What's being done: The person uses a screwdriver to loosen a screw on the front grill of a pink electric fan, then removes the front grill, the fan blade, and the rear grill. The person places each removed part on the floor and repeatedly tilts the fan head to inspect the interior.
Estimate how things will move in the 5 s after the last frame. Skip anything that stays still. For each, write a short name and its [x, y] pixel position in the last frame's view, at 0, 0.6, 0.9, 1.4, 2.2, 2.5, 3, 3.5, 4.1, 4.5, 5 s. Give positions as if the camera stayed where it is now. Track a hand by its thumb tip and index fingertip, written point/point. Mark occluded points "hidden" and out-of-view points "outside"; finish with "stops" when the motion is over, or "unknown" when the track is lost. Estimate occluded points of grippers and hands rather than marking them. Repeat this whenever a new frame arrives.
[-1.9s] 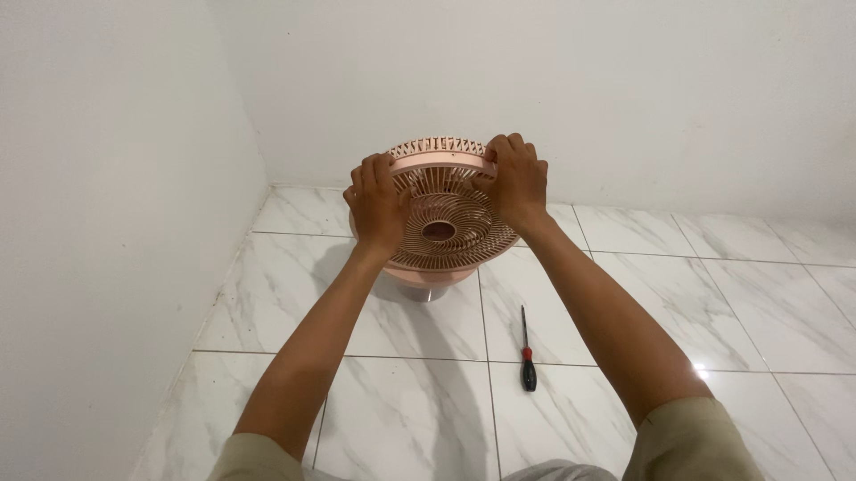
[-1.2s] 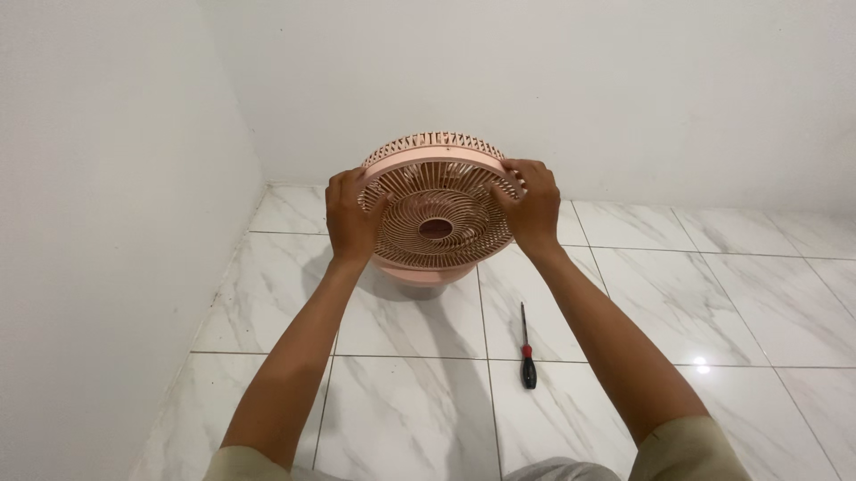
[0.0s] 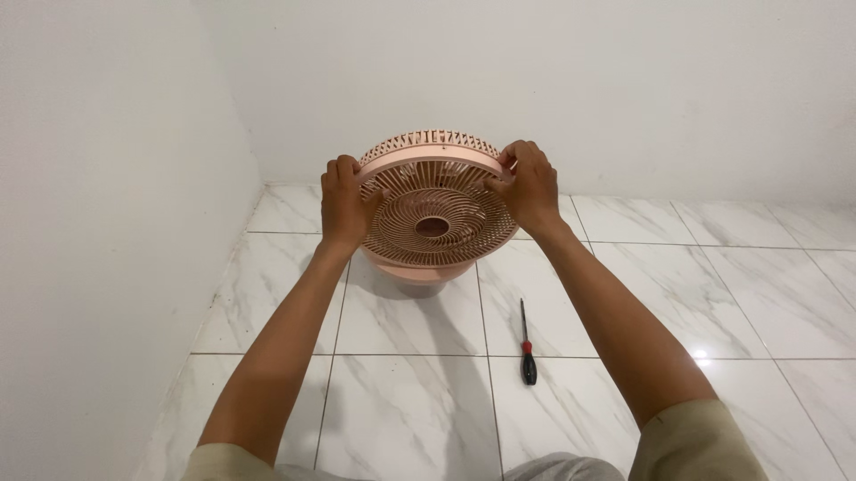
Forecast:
pink front fan grill: [432, 219] [430, 217] [426, 220] [429, 222] [431, 229] [426, 241] [436, 239] [449, 245] [461, 288] [452, 241] [473, 252]
left hand: [386, 193]/[360, 171] [387, 191]/[361, 166] [382, 190]/[355, 169] [384, 189]/[357, 168] [376, 199]/[353, 178] [345, 201]/[343, 201] [338, 195]/[347, 207] [335, 208]/[355, 212] [354, 260]/[372, 247] [337, 245]/[342, 222] [356, 242]/[364, 221]
right hand: [480, 183]/[504, 166] [476, 187]/[502, 168] [472, 191]/[500, 172] [470, 192]/[502, 174] [490, 174]/[507, 164] [496, 174]/[508, 170] [531, 245]/[528, 245] [552, 249]/[550, 250] [593, 274]/[607, 248] [588, 253]/[591, 215] [606, 245]/[585, 231]

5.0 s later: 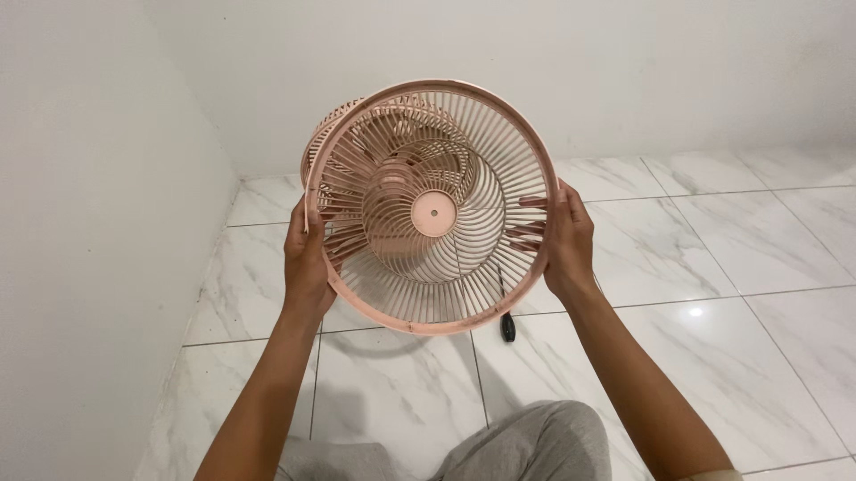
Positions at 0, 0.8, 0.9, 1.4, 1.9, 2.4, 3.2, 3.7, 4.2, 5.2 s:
pink front fan grill: [432, 211] [540, 229] [554, 237] [555, 297] [547, 316] [546, 317] [560, 302] stops
left hand: [314, 209]/[322, 190] [444, 243]/[442, 225] [466, 252]/[458, 234] [491, 302]/[487, 291] [492, 315]/[486, 306] [493, 316]/[488, 305] [464, 281]/[458, 264] [387, 244]/[375, 216] [328, 161]/[303, 125] [316, 162]/[319, 130]
right hand: [560, 193]/[541, 182] [660, 218]/[641, 214] [668, 228]/[651, 229] [629, 303]/[623, 303] [608, 333]/[604, 328] [607, 337]/[608, 331] [579, 277]/[588, 256] [515, 247]/[531, 215] [464, 193]/[493, 140] [451, 169]/[463, 111]

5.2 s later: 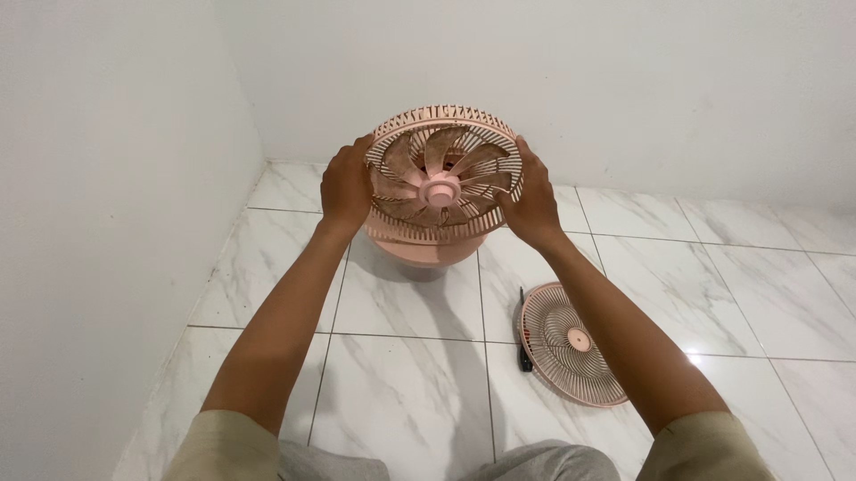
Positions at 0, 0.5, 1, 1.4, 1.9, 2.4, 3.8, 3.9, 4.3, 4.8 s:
left hand: [362, 166]/[370, 135] [409, 186]/[408, 161] [408, 186]/[411, 171] [414, 183]/[416, 169] [403, 198]/[410, 179] [408, 210]/[411, 192] [401, 155]/[403, 155] [402, 155]/[405, 151] [403, 157]/[408, 149] [404, 157]/[404, 156]
right hand: [499, 192]/[522, 134] [439, 219]/[440, 188] [431, 197]/[444, 186] [430, 194]/[444, 192] [431, 192]/[457, 188] [449, 184]/[448, 204] [444, 185]/[457, 199] [438, 191]/[461, 190] [438, 199]/[432, 184] [448, 184]/[457, 191]

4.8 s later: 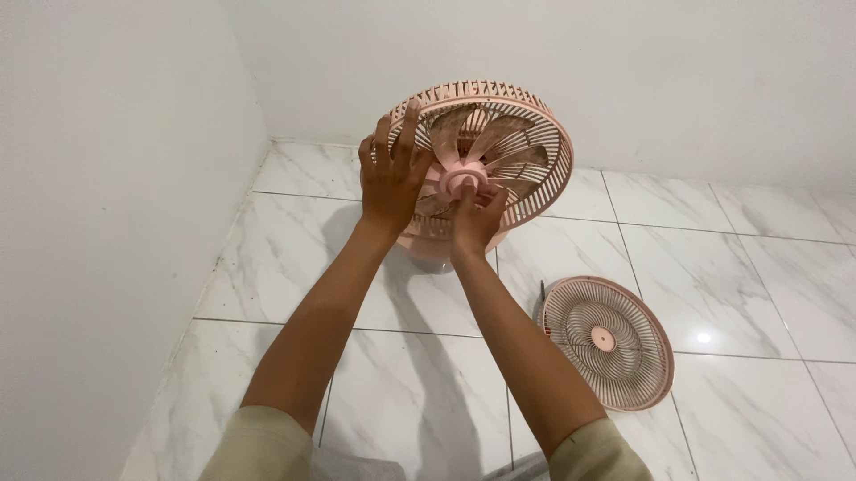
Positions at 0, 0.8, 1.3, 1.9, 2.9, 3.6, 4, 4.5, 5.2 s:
small pink blade cap nut: [463, 186] [465, 188] [466, 190] [466, 189] [461, 205] [471, 223] [491, 231] [542, 250] [601, 351]
dusty pink fan blade: [464, 168] [468, 169] [467, 171] [467, 170] [469, 174] [451, 187] stops
left hand: [420, 151]/[420, 150] [419, 152]/[424, 146] [419, 153]/[426, 142] [421, 156]/[424, 150] [434, 203]/[437, 180] [458, 219]/[463, 209] [485, 235]/[479, 217] [533, 245]/[530, 238] [597, 353]/[591, 346]
right hand: [469, 180]/[478, 188] [456, 193]/[460, 182] [454, 193]/[477, 183] [469, 183]/[481, 188] [457, 205]/[478, 208] [487, 230]/[489, 221] [509, 237]/[510, 224] [559, 258]/[558, 244] [614, 359]/[614, 354]

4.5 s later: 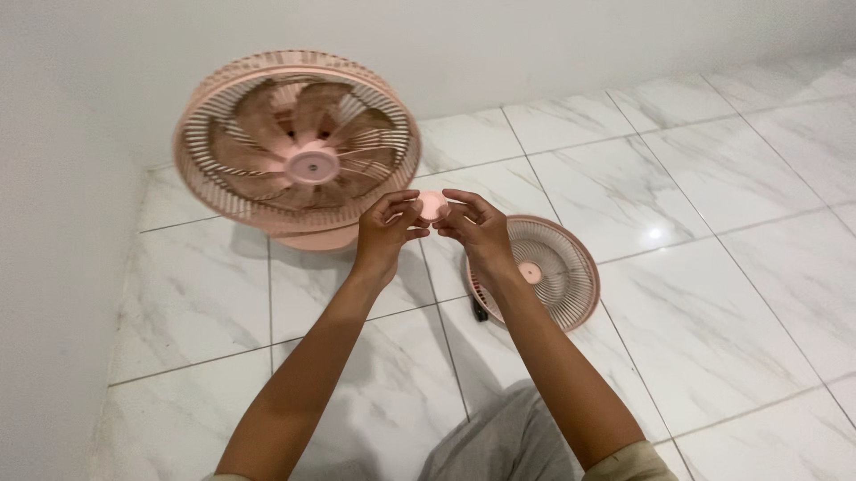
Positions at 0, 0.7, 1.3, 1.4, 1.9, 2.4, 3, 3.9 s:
small pink blade cap nut: [431, 204] [536, 279] [528, 305] [530, 306] [535, 290] stops
left hand: [417, 203]/[418, 195] [531, 282]/[526, 276] [526, 302]/[523, 298] [526, 302]/[524, 299] [512, 279]/[511, 251] [452, 250]/[446, 212] [350, 253]/[332, 204] [280, 203]/[229, 147]
right hand: [443, 209]/[443, 194] [547, 283]/[548, 278] [535, 309]/[537, 306] [536, 310]/[538, 307] [531, 284]/[558, 260] [491, 263]/[525, 220] [427, 249]/[457, 193] [374, 208]/[399, 148]

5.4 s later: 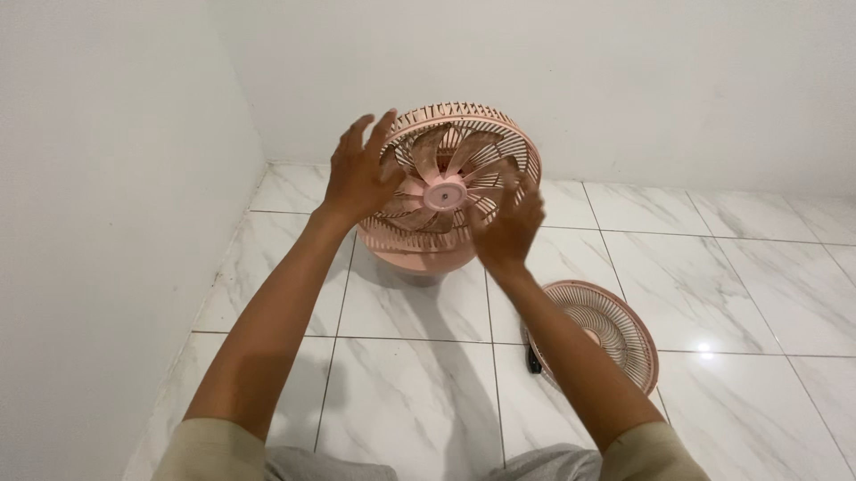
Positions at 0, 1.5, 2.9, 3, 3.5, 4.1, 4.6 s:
left hand: [399, 169]/[391, 111] [393, 141]/[394, 115] stops
right hand: [472, 204]/[510, 166] [427, 187]/[470, 182] [431, 184]/[469, 185] [430, 193]/[469, 183] [445, 204]/[436, 179] [450, 183]/[479, 200] [439, 205]/[427, 185]

